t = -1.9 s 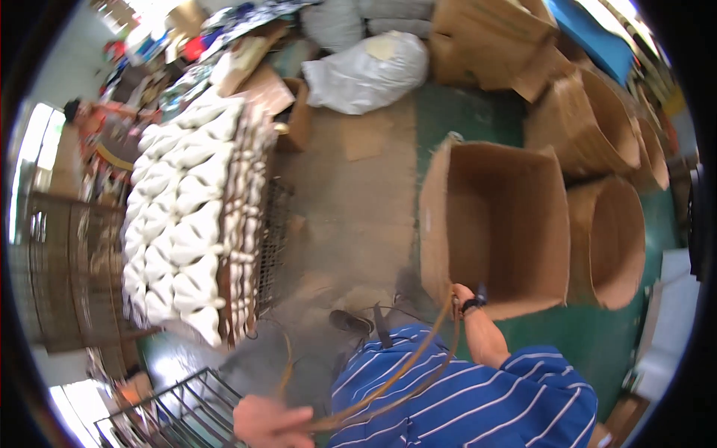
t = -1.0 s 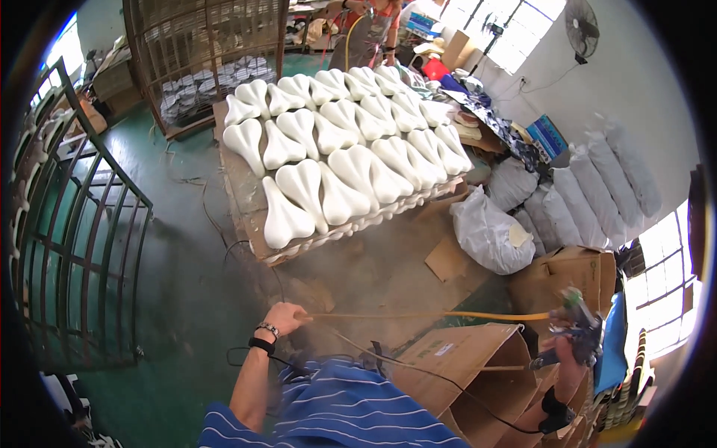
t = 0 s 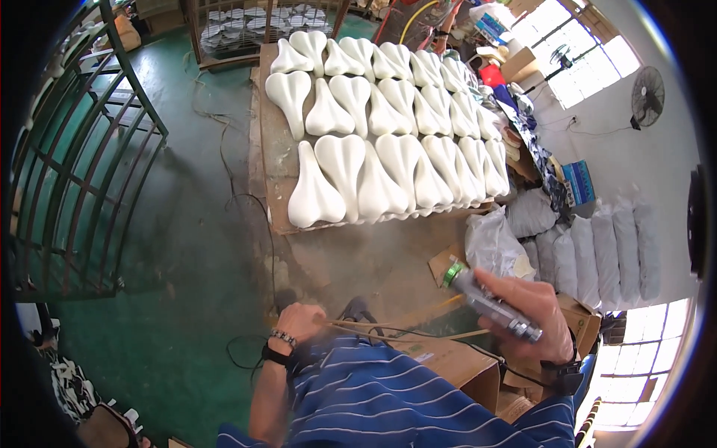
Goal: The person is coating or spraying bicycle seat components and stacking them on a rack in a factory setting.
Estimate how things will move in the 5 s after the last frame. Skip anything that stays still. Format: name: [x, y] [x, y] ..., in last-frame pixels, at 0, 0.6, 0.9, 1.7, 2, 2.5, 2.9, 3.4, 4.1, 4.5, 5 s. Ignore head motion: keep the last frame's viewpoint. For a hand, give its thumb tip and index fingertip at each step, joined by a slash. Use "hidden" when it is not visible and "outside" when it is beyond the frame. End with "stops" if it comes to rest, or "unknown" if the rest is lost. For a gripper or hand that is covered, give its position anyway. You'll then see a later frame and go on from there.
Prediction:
metal spray gun with green nozzle: [491, 302] [504, 304] [518, 295] [541, 265] [555, 243] [556, 251] [568, 250] [570, 244] [576, 231] [580, 237] [587, 221]
pair of yellow spray hoses: [375, 330] [390, 323] [408, 319] [455, 311] [465, 288] [475, 279] [489, 289] [502, 283] [518, 282] [525, 286] [532, 261]
left hand: [324, 323]/[321, 317] [336, 320]/[335, 314] [352, 322]/[348, 316] [395, 327]/[390, 320] [405, 302]/[399, 295] [418, 295]/[412, 290] [432, 305]/[425, 299] [443, 299]/[438, 292] [459, 301]/[453, 296] [469, 310]/[464, 305] [484, 282]/[477, 277]
right hand: [485, 330]/[478, 274] [503, 325]/[495, 271] [517, 315]/[508, 266] [542, 275]/[536, 238] [558, 259]/[548, 219] [562, 260]/[547, 228] [571, 268]/[561, 235] [573, 255]/[566, 227] [577, 242]/[575, 215] [580, 246]/[578, 222] [587, 234]/[582, 207]

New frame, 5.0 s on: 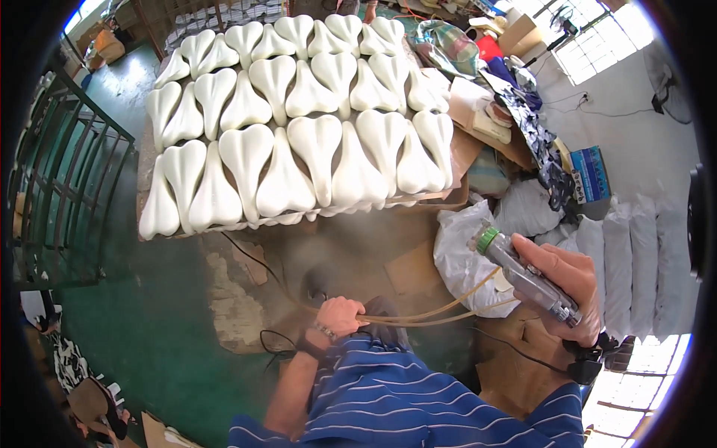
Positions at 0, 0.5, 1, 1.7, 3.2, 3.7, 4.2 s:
metal spray gun with green nozzle: [527, 278] [535, 260] [561, 261] [582, 260] [591, 238] [600, 237] [599, 224]
pair of yellow spray hoses: [412, 319] [442, 306] [475, 303] [521, 314] [528, 274] [539, 272] [534, 268]
left hand: [366, 321]/[360, 312] [399, 313]/[391, 306] [420, 313]/[416, 307] [468, 325]/[468, 317] [486, 290]/[476, 283] [495, 287]/[486, 280] [487, 287]/[477, 280]
right hand: [519, 311]/[517, 239] [540, 268]/[525, 220] [567, 266]/[556, 233] [579, 271]/[578, 239] [592, 253]/[587, 219] [601, 251]/[598, 215] [597, 240]/[595, 204]

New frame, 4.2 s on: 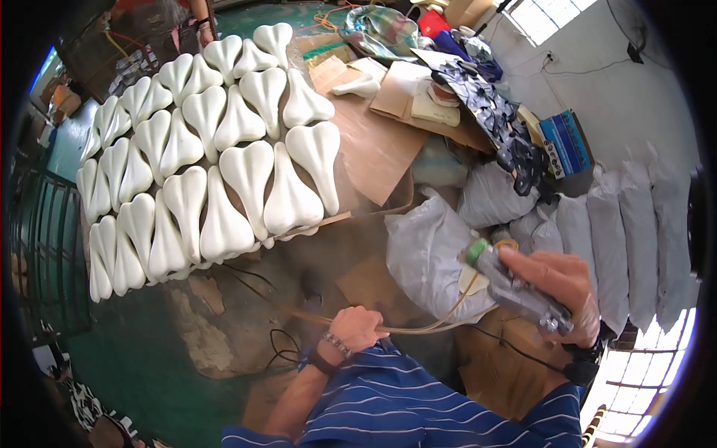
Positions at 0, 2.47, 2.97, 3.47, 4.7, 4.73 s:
pair of yellow spray hoses: [420, 330] [321, 402] hidden hidden hidden hidden
wooden board of white bicycle saddles: [204, 151] [204, 151] [204, 151] [197, 154] [197, 167] [196, 167]
left hand: [386, 333]/[376, 323] [245, 361]/[251, 343] [202, 337]/[200, 324] [200, 319]/[197, 310] [188, 288]/[190, 283] [189, 288]/[191, 282]
right hand: [512, 315]/[507, 252] [349, 435]/[350, 435] [357, 370]/[359, 368] [359, 187]/[364, 200] [327, 183]/[329, 197] [327, 183]/[330, 198]

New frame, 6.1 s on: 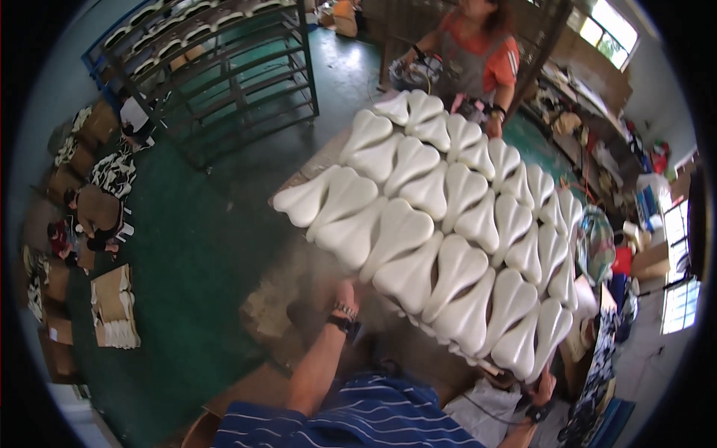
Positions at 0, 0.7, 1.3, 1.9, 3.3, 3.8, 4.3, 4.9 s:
wooden board of white bicycle saddles: [443, 224] [398, 211] [300, 132] [262, 109] [219, 105] [219, 101] [230, 102] [235, 96]
left hand: [355, 274]/[365, 272] [314, 265]/[324, 267] [200, 182]/[207, 183] [179, 156]/[184, 152] [154, 127]/[158, 127] [158, 134]/[162, 129] [162, 137]/[165, 131] [167, 133]/[168, 126]
right hand: [545, 365]/[535, 374] [579, 378]/[563, 387] [487, 320]/[479, 315] [398, 282]/[390, 285] [237, 162]/[237, 170] [230, 144]/[227, 157] [218, 160]/[215, 171] [231, 140]/[235, 153]

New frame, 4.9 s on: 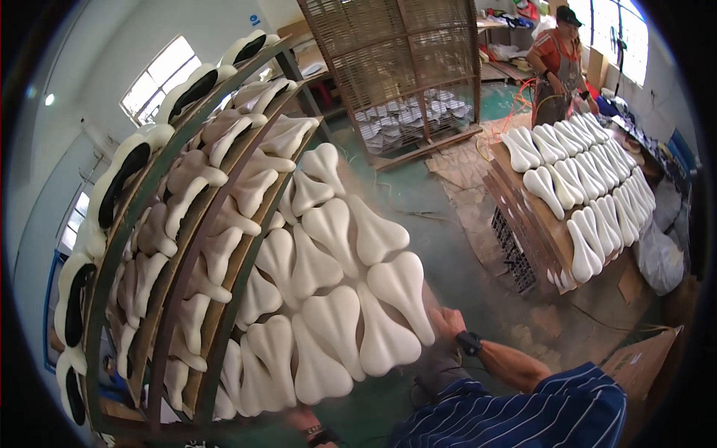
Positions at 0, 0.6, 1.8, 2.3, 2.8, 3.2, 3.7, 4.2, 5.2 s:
pair of yellow spray hoses: hidden hidden hidden [656, 332] [656, 332] [656, 332] [656, 332] [656, 332] [598, 392]
wooden board of white bicycle saddles: [319, 286] [307, 274] [281, 237] hidden hidden hidden hidden hidden hidden
left hand: [295, 400]/[283, 392] [285, 355]/[283, 351] [275, 278]/[291, 280] [369, 339]/[377, 347] [441, 360]/[440, 361] [522, 355]/[517, 353] [635, 335]/[634, 332] unknown
right hand: [431, 313]/[439, 319] [394, 218]/[399, 229] [426, 265]/[431, 267] [542, 365]/[542, 369] [559, 420]/[560, 422] [588, 414]/[589, 417] [623, 409]/[620, 412] unknown

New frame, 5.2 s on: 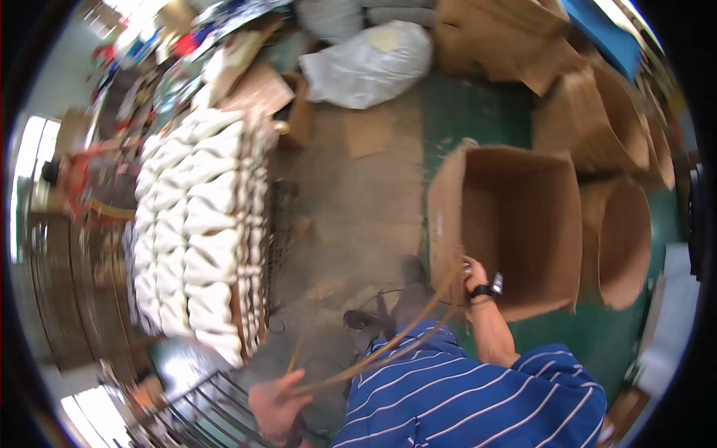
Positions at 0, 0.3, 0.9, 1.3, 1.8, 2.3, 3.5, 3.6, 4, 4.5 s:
metal spray gun with green nozzle: [466, 269] [498, 191] [187, 381] [210, 417] [199, 413] [199, 409] [173, 347] [172, 344] [165, 305] [165, 328]
pair of yellow spray hoses: [387, 353] [408, 307] [341, 306] [343, 350] [333, 344] [331, 339] [334, 306] [334, 305] [340, 291] [332, 285]
left hand: [303, 396]/[294, 374] [291, 364]/[284, 356] [306, 393]/[306, 390] [302, 414]/[305, 415] [296, 402]/[296, 402] [298, 399]/[298, 398] [300, 363]/[301, 365] [300, 362]/[301, 364] [304, 348]/[304, 348] [291, 341]/[291, 342]
right hand: [465, 255]/[465, 259] [489, 218]/[492, 213] [210, 398]/[178, 371] [216, 418]/[196, 409] [207, 415]/[187, 407] [213, 416]/[187, 404] [180, 339]/[158, 345] [181, 337]/[160, 345] [175, 296]/[146, 302] [177, 325]/[151, 325]

